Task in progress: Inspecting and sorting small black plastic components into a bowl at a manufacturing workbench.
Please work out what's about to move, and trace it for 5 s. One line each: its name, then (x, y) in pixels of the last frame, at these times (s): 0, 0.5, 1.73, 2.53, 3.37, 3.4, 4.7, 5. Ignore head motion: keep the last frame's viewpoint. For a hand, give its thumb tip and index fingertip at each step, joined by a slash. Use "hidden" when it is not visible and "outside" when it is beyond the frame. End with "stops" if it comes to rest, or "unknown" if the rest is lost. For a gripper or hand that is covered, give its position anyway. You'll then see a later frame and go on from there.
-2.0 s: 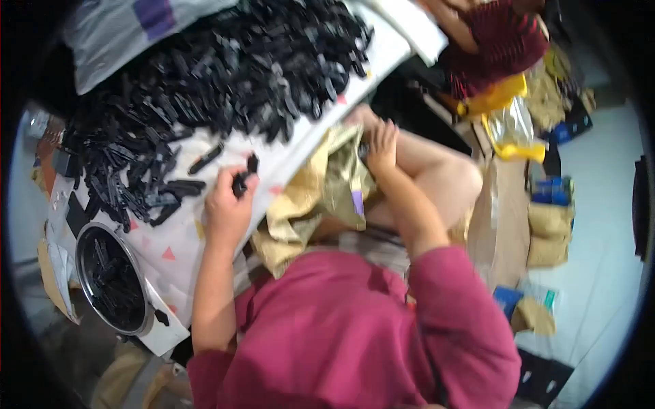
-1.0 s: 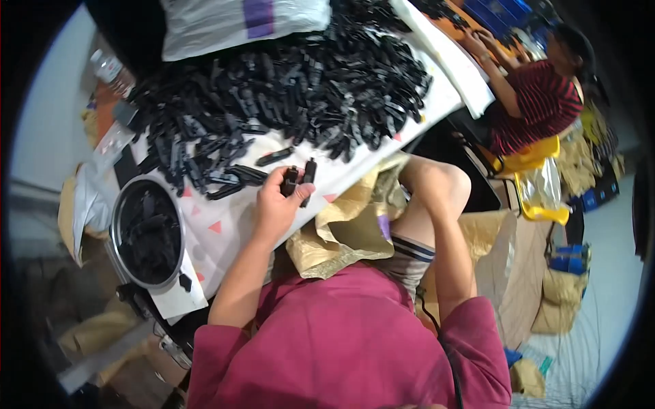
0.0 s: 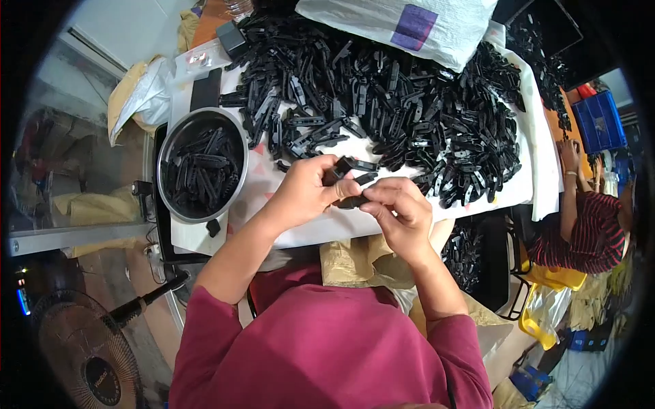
bunch of black plastic clips: (343, 178) (345, 197) (362, 167) (364, 167) (358, 175) (361, 177) (338, 184) (233, 149)
long black plastic clip part: (363, 165) (363, 165) (382, 163) (382, 159) (378, 165) (379, 167) hidden hidden
left hand: (360, 184)/(350, 180) (346, 219)/(344, 186) (378, 168)/(377, 153) (369, 169)/(360, 154) (370, 179)/(357, 166) (372, 182)/(359, 168) (339, 203)/(340, 168) (246, 150)/(224, 135)
right hand: (364, 206)/(367, 194) (359, 200)/(378, 173) (394, 190)/(391, 174) (411, 177)/(411, 167) (398, 183)/(399, 167) (397, 185)/(399, 169) (348, 208)/(368, 182) (366, 220)/(386, 180)

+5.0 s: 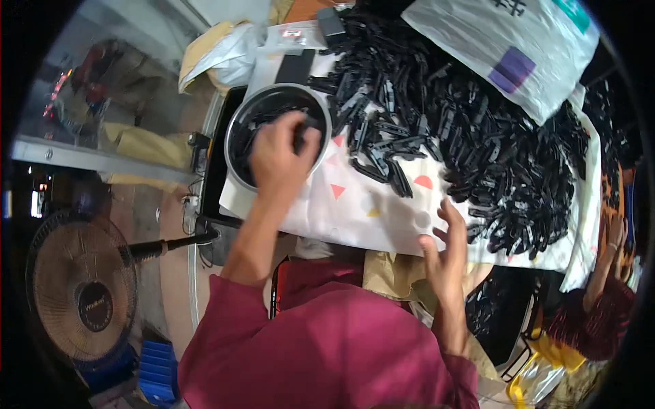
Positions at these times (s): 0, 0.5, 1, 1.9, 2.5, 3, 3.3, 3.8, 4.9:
bunch of black plastic clips: (395, 176) (395, 176) (407, 177) (431, 217) (418, 171) (410, 169) (414, 173) (438, 203) (409, 139)
left hand: (317, 136)/(298, 114) (383, 177)/(394, 168) (392, 172)/(397, 167) (421, 242)/(436, 207) (416, 175)/(420, 161) (421, 169)/(421, 167) (424, 161)/(429, 168) (443, 214)/(444, 194) (408, 143)/(407, 131)
right hand: (416, 236)/(445, 203) (474, 221)/(477, 212) (475, 204)/(479, 197) (433, 234)/(448, 223) (477, 198)/(484, 183) (470, 189)/(476, 179) (482, 186)/(484, 173) (442, 222)/(459, 216) (469, 205)/(477, 195)

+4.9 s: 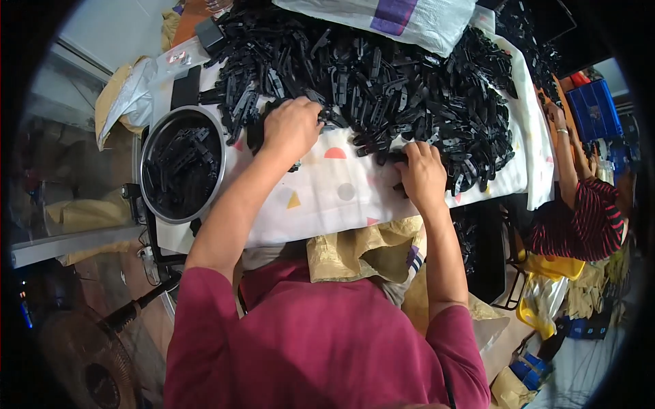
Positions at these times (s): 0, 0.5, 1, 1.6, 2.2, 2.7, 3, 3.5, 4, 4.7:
bunch of black plastic clips: (318, 119) (321, 111) (319, 127) (307, 133) (334, 157) (330, 179) (331, 170) (213, 150) hidden hidden
left hand: (320, 123)/(315, 111) (315, 121)/(311, 102) (340, 124)/(330, 108) (321, 126)/(311, 119) (319, 146)/(326, 136) (352, 207)/(327, 166) (335, 185)/(314, 150) (222, 150)/(205, 130) (279, 172)/(288, 161) (304, 158)/(298, 153)
right hand: (403, 165)/(408, 152) (401, 160)/(407, 142) (413, 148)/(414, 148) (408, 175)/(396, 161) (358, 174)/(374, 163) (353, 191)/(373, 178) (345, 205)/(368, 161) (395, 178)/(405, 155) (405, 158)/(400, 149) (396, 161)/(390, 152)

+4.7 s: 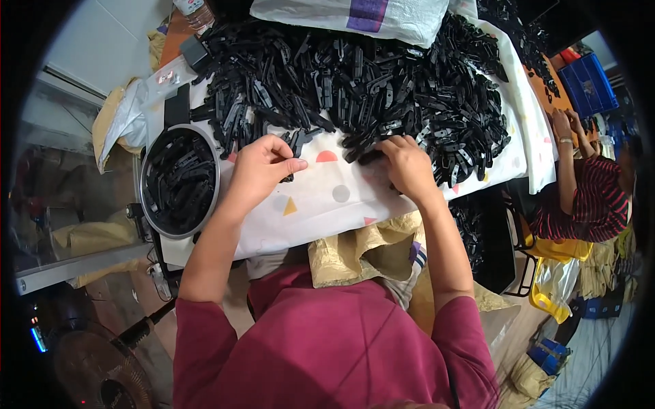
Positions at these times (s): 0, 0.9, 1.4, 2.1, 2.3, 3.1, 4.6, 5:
bunch of black plastic clips: (288, 169) (337, 176) (340, 184) (307, 143) (305, 141) (329, 155) hidden hidden
small black plastic clip part: hidden (389, 143) (389, 143) (390, 144) (394, 149) (359, 171) hidden hidden
bunch of black plastic clips: hidden hidden hidden hidden hidden hidden (281, 164) (334, 178)
small black plastic clip part: hidden hidden hidden hidden hidden hidden (363, 157) (337, 190)
left hand: (296, 164)/(289, 160) (336, 191)/(341, 164) (338, 198)/(339, 172) (301, 144)/(301, 133) (310, 145)/(304, 138) (333, 143)/(339, 145) (283, 160)/(279, 154) (317, 172)/(329, 165)
right hand: (388, 158)/(382, 149) (367, 187)/(370, 181) (356, 192)/(351, 168) (401, 152)/(400, 138) (390, 157)/(393, 151) (371, 178)/(371, 164) (370, 163)/(363, 147) (354, 193)/(351, 174)

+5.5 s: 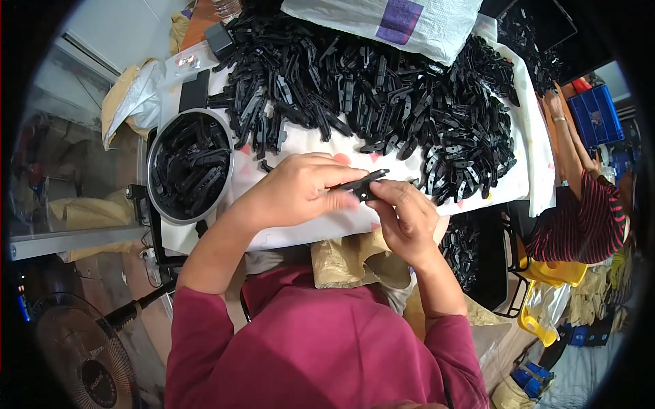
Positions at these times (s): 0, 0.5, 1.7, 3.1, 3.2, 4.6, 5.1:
bunch of black plastic clips: (362, 184) (326, 154) (341, 167) (356, 182) (358, 186) (341, 128) (327, 158)
small black plastic clip part: hidden hidden (416, 187) (416, 187) (416, 187) (402, 184) (386, 162)
left hand: (350, 204)/(360, 178) (325, 167)/(332, 147) (327, 150)/(343, 134) (329, 195)/(351, 164) (330, 200)/(351, 166) (332, 128)/(333, 120) (349, 143)/(344, 140)
right hand: (371, 201)/(376, 187) (402, 166)/(404, 149) (376, 182)/(359, 202) (382, 193)/(363, 205) (388, 192)/(365, 202) (415, 181)/(412, 172) (394, 163)/(393, 141)

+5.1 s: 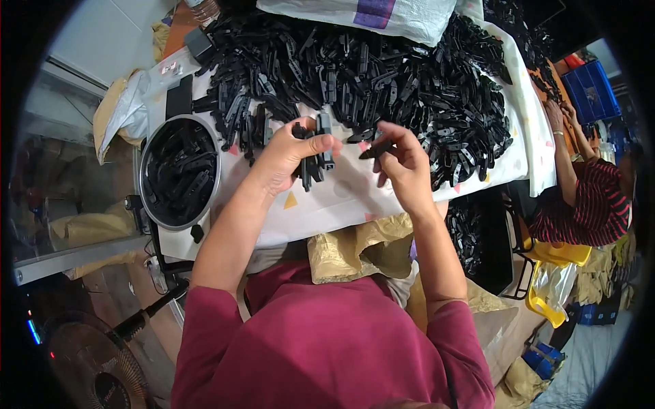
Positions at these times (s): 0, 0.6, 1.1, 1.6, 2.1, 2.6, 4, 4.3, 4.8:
bunch of black plastic clips: (313, 151) (325, 165) (341, 175) hidden hidden hidden hidden hidden hidden
small black plastic clip part: (376, 150) (354, 172) (350, 181) hidden hidden hidden hidden hidden hidden
long black plastic clip part: (258, 168) (258, 168) (258, 168) (258, 168) (258, 168) (303, 169) (329, 169) (270, 130) (284, 127)
small black plastic clip part: hidden hidden hidden (403, 176) (402, 162) (379, 173) hidden hidden hidden
small black plastic clip part: hidden hidden hidden hidden hidden hidden hidden (386, 135) (390, 152)
left hand: (333, 134)/(330, 132) (341, 144)/(350, 145) (344, 191)/(341, 162) (251, 165)/(239, 142) (251, 165)/(252, 157) (294, 185)/(295, 177) (321, 182)/(329, 155) (270, 137)/(261, 130) (276, 137)/(271, 123)
right hand: (383, 151)/(381, 128) (364, 177)/(365, 159) (359, 187)/(365, 161) (396, 177)/(400, 144) (398, 166)/(399, 149) (384, 179)/(384, 161) (363, 170)/(364, 153) (391, 150)/(381, 136) (387, 160)/(388, 147)

